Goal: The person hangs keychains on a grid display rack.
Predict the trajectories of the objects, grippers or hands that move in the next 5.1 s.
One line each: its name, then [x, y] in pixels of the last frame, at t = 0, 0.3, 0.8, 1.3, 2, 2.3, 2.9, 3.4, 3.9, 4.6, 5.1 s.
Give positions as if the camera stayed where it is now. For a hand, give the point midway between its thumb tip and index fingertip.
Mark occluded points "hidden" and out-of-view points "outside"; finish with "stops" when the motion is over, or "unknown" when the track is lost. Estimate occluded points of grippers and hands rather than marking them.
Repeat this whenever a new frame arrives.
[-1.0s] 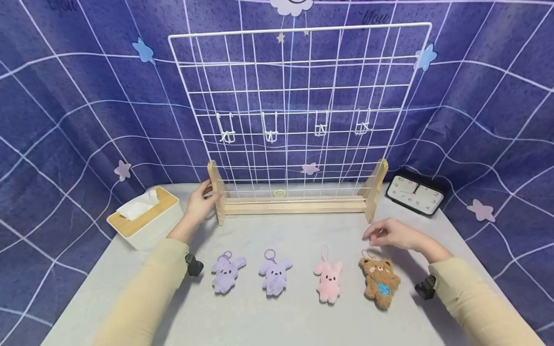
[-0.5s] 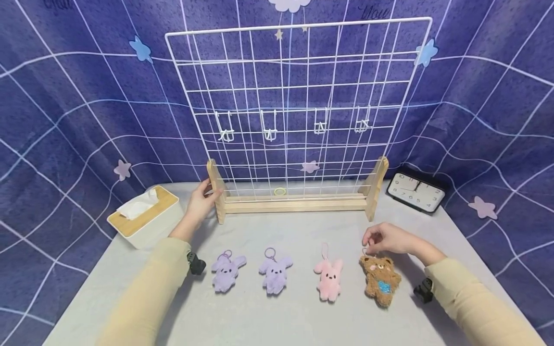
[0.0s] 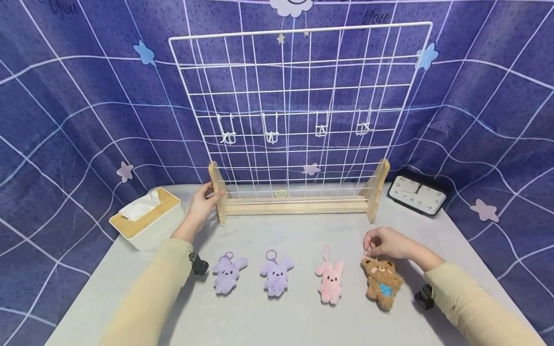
brown bear plush keychain: [382, 281] [382, 281] [382, 281] [380, 282] [380, 269] [375, 255] [358, 227] [357, 209] [357, 194] [366, 174] [365, 165]
right hand: [360, 253] [361, 254] [364, 249] [366, 243] [367, 230] [365, 220] [361, 201] [361, 183] [363, 162] [371, 139] [372, 126]

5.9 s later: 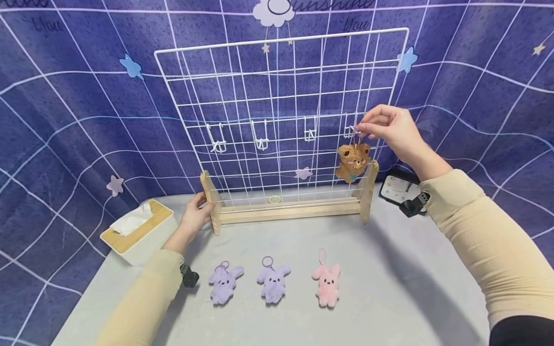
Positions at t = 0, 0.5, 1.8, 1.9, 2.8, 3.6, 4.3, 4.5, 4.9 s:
right hand: [354, 125] [352, 128] [360, 147] [360, 151] [346, 189] [322, 237] [318, 248] stops

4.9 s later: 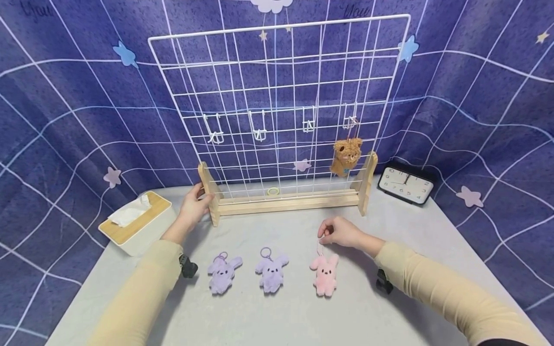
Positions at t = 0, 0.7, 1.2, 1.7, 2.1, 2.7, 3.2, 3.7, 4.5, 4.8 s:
pink bunny plush keychain: [325, 275] [325, 275] [324, 274] [326, 275] [325, 274] [321, 254] [315, 227] [311, 217] [309, 183] [309, 179]
right hand: [315, 240] [316, 241] [313, 238] [313, 237] [313, 232] [311, 218] [309, 206] [305, 189] [305, 147] [306, 138]

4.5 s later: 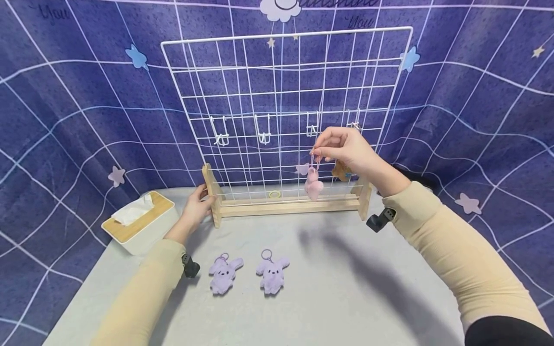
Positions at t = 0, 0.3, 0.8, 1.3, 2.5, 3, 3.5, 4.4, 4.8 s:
pink bunny plush keychain: [313, 185] [313, 181] [314, 167] [314, 164] stops
right hand: [309, 151] [310, 142] [310, 129] [310, 128] [310, 131] [311, 133] [311, 141] [292, 186] [279, 217]

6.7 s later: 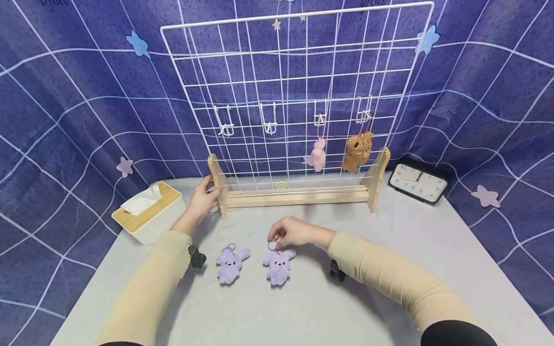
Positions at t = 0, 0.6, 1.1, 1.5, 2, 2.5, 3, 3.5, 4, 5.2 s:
purple bunny plush keychain: [278, 266] [278, 265] [278, 265] [278, 266] [279, 248] [279, 227] [277, 209] [276, 193] [276, 181] [273, 159]
right hand: [267, 245] [268, 246] [269, 240] [270, 237] [271, 220] [270, 204] [268, 190] [266, 173] [267, 158] [262, 127]

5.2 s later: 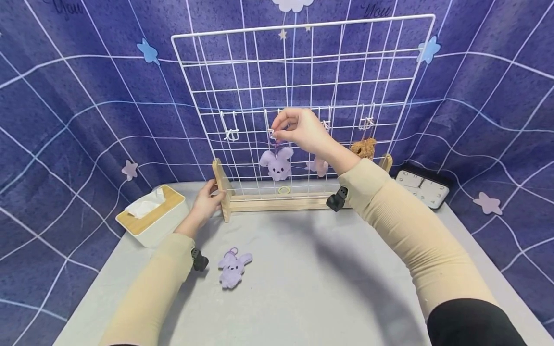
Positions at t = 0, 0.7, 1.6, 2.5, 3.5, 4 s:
right hand: [267, 132] [270, 134] [270, 150] [247, 214] [230, 246] [229, 250]

